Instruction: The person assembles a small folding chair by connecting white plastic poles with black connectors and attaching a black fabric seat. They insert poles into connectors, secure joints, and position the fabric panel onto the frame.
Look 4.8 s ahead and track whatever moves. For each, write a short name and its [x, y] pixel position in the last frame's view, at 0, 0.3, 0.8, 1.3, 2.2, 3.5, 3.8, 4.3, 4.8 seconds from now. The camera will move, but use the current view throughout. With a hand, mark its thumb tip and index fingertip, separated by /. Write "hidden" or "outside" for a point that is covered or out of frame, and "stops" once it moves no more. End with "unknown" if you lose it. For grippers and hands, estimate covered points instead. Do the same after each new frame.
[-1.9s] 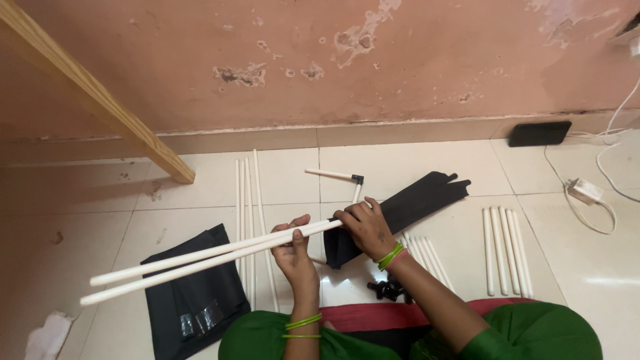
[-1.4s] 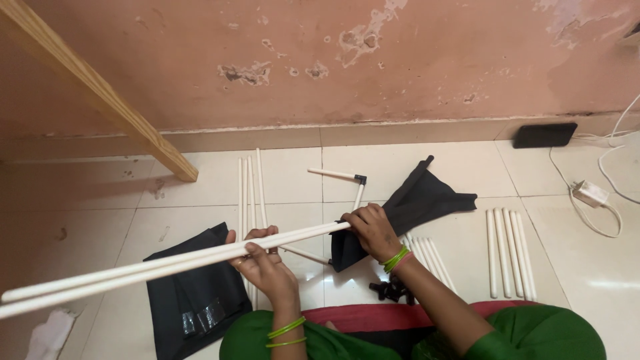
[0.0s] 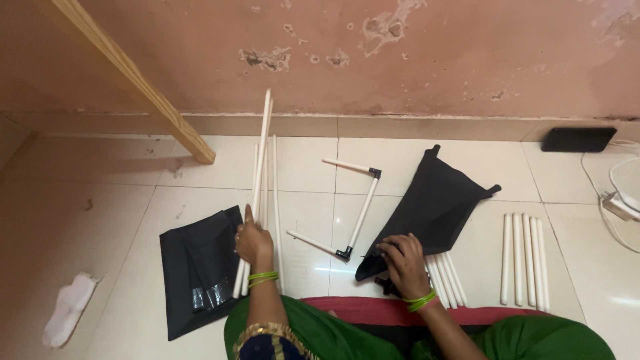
pair of long white poles: [256, 195] [262, 209] [264, 212] stops
black fabric panel: [432, 210] [433, 211] [430, 212] [428, 217] [428, 226] [405, 227] [403, 248] [394, 248] [371, 229]
left hand: [257, 223]/[247, 206] [269, 241]/[254, 225] [271, 247]/[255, 230] [327, 225]/[322, 216] [409, 231]/[406, 220] [339, 210]/[334, 190] [334, 220]/[333, 199] [322, 221]/[326, 211] [299, 212]/[294, 198]
right hand: [386, 255]/[381, 246] [383, 257]/[379, 249] [389, 256]/[385, 247] [383, 257]/[380, 244] [452, 248]/[454, 236] [482, 247]/[492, 224] [477, 250]/[487, 223] [465, 249]/[468, 234] [437, 247]/[438, 228]

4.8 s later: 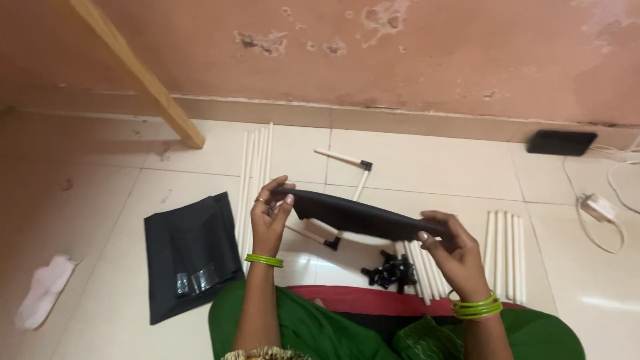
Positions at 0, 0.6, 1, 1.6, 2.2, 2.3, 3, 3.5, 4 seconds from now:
black fabric panel: [360, 218] [204, 195] [192, 241] [189, 248] stops
medium white pole: [358, 191] [358, 191] [358, 191] [358, 191] [358, 191] [350, 204] [348, 186] [379, 242] [363, 213]
short white pole: [338, 157] [338, 157] [338, 157] [338, 157] [338, 157] [335, 156] [359, 151] [395, 198] [442, 257]
short white pole: [304, 233] [304, 233] [304, 233] [304, 233] [304, 233] [292, 230] hidden hidden [310, 260]
black corner connector: [366, 165] [366, 165] [366, 165] [366, 165] [366, 165] [363, 166] [377, 144] [453, 247] [434, 213]
black corner connector: [333, 243] [333, 243] [333, 243] [333, 243] [333, 242] [333, 242] [318, 229] [308, 242] [291, 218]
left hand: [289, 199]/[284, 185] [138, 229]/[123, 224] [145, 291]/[132, 281] [257, 198]/[245, 182] [343, 246]/[330, 224] [342, 246]/[331, 226] [331, 219]/[324, 222] [331, 248]/[327, 245] [299, 210]/[304, 208]
right hand: [422, 236]/[424, 218] [277, 230]/[264, 214] [271, 259]/[259, 244] [396, 259]/[390, 249] [421, 257]/[416, 250] [419, 257]/[414, 251] [412, 258]/[407, 253] [454, 252]/[475, 227] [449, 249]/[432, 240]

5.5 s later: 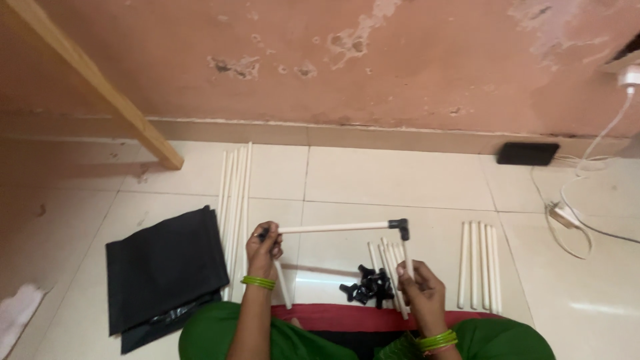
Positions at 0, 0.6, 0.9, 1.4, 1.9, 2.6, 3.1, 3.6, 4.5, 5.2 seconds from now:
medium white pole: [332, 227] [314, 191] [306, 185] [301, 185] [306, 187] [348, 250] [346, 190] [359, 196] [348, 196] [350, 208]
short white pole: [408, 262] [412, 260] [407, 259] [420, 262] [415, 263] [415, 269] [415, 274] stops
short white pole: [283, 284] [289, 267] [280, 256] [278, 258] [279, 262] [296, 263] [309, 265] [325, 279] [320, 261] [311, 288]
black corner connector: [400, 226] [369, 162] [354, 154] [348, 154] [354, 158] [386, 159] [411, 159] [431, 161] [410, 162] [408, 177]
black corner connector: [264, 234] [260, 228] [257, 223] [256, 223] [258, 224] [299, 239] [281, 226] [296, 231] [295, 233] [287, 245]
left hand: [276, 225]/[277, 226] [269, 222]/[266, 218] [268, 221]/[260, 212] [267, 221]/[259, 212] [269, 223]/[262, 213] [308, 245]/[310, 232] [290, 226]/[290, 217] [301, 231]/[312, 217] [304, 233]/[311, 230] [299, 233]/[312, 228]
right hand: [400, 272]/[397, 269] [397, 272]/[392, 263] [409, 275]/[414, 259] [421, 274]/[426, 265] [418, 274]/[423, 265] [382, 263]/[382, 245] [341, 276]/[338, 261] [335, 279]/[316, 284] [331, 281]/[330, 282] [324, 293]/[315, 311]

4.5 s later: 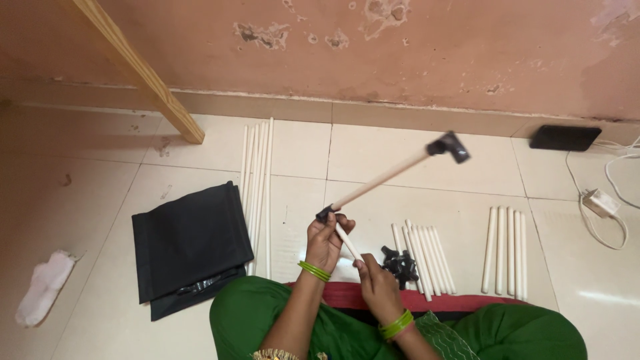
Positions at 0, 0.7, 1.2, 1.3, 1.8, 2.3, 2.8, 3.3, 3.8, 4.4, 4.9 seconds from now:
medium white pole: [381, 179] [384, 192] [342, 177] [332, 173] [336, 179] [338, 183] [345, 184] [353, 183] stops
short white pole: [349, 244] [342, 271] [349, 260] [363, 259] [481, 237] [454, 250] stops
black corner connector: [449, 146] [447, 162] [375, 145] [364, 137] [370, 146] [373, 150] [386, 151] [398, 154] stops
black corner connector: [326, 214] [320, 226] [302, 220] [294, 215] [296, 218] [297, 220] stops
left hand: [332, 214]/[339, 212] [329, 214]/[342, 210] [309, 204]/[315, 203] [300, 202]/[306, 200] [303, 204]/[309, 203] [304, 206]/[310, 205] [306, 207]/[313, 206] stops
right hand: [358, 264]/[356, 264] [352, 276]/[343, 292] [355, 279]/[361, 277] [369, 279]/[371, 271] [477, 257]/[486, 249] [451, 266]/[457, 261] [449, 267]/[453, 263] [450, 264]/[453, 262] stops

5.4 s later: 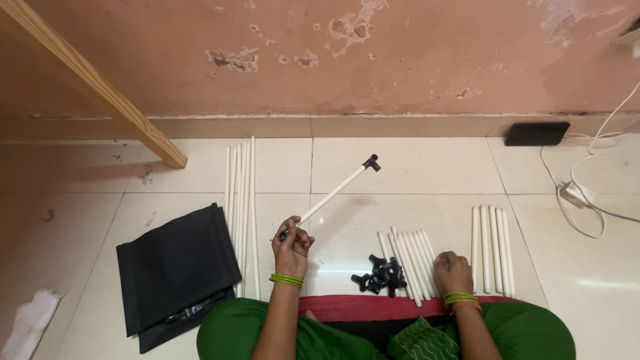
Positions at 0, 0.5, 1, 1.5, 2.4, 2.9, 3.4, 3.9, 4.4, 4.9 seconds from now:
medium white pole: [331, 195] [331, 195] [331, 196] [331, 196] [331, 196] [355, 212] [379, 256] [368, 242] [318, 198] [325, 200]
black corner connector: [372, 162] [372, 163] [372, 164] [372, 164] [372, 164] [410, 194] [436, 263] [425, 254] [480, 259] [413, 256]
black corner connector: [284, 235] [284, 235] [284, 235] [284, 235] [284, 235] [294, 238] [320, 251] [305, 235] [264, 231] [275, 234]
left hand: [291, 220]/[298, 220] [292, 221]/[299, 221] [292, 221]/[299, 221] [292, 221]/[299, 221] [292, 220]/[299, 221] [307, 228]/[314, 231] [338, 250]/[339, 249] [320, 227]/[320, 232] [271, 218]/[277, 225] [279, 220]/[285, 226]
right hand: [440, 259]/[441, 257] [438, 261]/[440, 259] [438, 260]/[440, 259] [437, 260]/[439, 260] [438, 261]/[440, 259] [440, 247]/[441, 239] [440, 248]/[422, 251] [428, 247]/[423, 244] [489, 249]/[485, 245] [405, 262]/[409, 246]

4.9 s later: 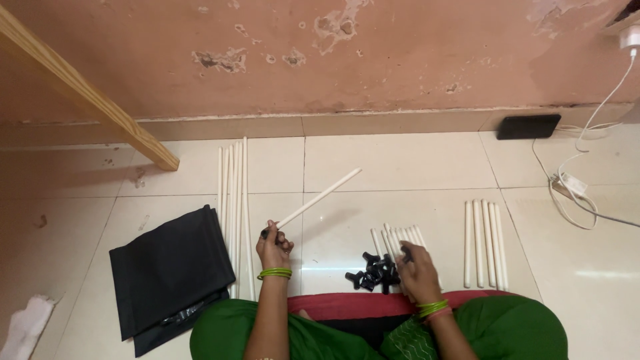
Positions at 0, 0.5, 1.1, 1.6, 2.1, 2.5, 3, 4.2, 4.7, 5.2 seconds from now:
medium white pole: [317, 199] [337, 208] [352, 252] [344, 256] [345, 277] [337, 275] [336, 275] [334, 274] [378, 237] [394, 230]
black corner connector: [406, 252] [371, 261] [371, 241] stops
black corner connector: [268, 234] [278, 229] [296, 233] [293, 231] [294, 232] [293, 232] [294, 233] [289, 235] [269, 231] [301, 235]
left hand: [271, 221]/[278, 226] [284, 219]/[289, 223] [311, 226]/[310, 226] [305, 223]/[305, 228] [306, 225]/[306, 231] [307, 224]/[307, 230] [307, 225]/[305, 232] [299, 222]/[297, 237] [272, 217]/[278, 236] [310, 223]/[313, 228]
right hand: [398, 259]/[402, 242] [375, 276]/[376, 256] [398, 269]/[387, 268] [374, 280]/[369, 263] [367, 297]/[347, 291] [353, 296]/[342, 284] [349, 295]/[344, 283] [351, 299]/[347, 286] [392, 269]/[396, 252] [404, 270]/[406, 244]

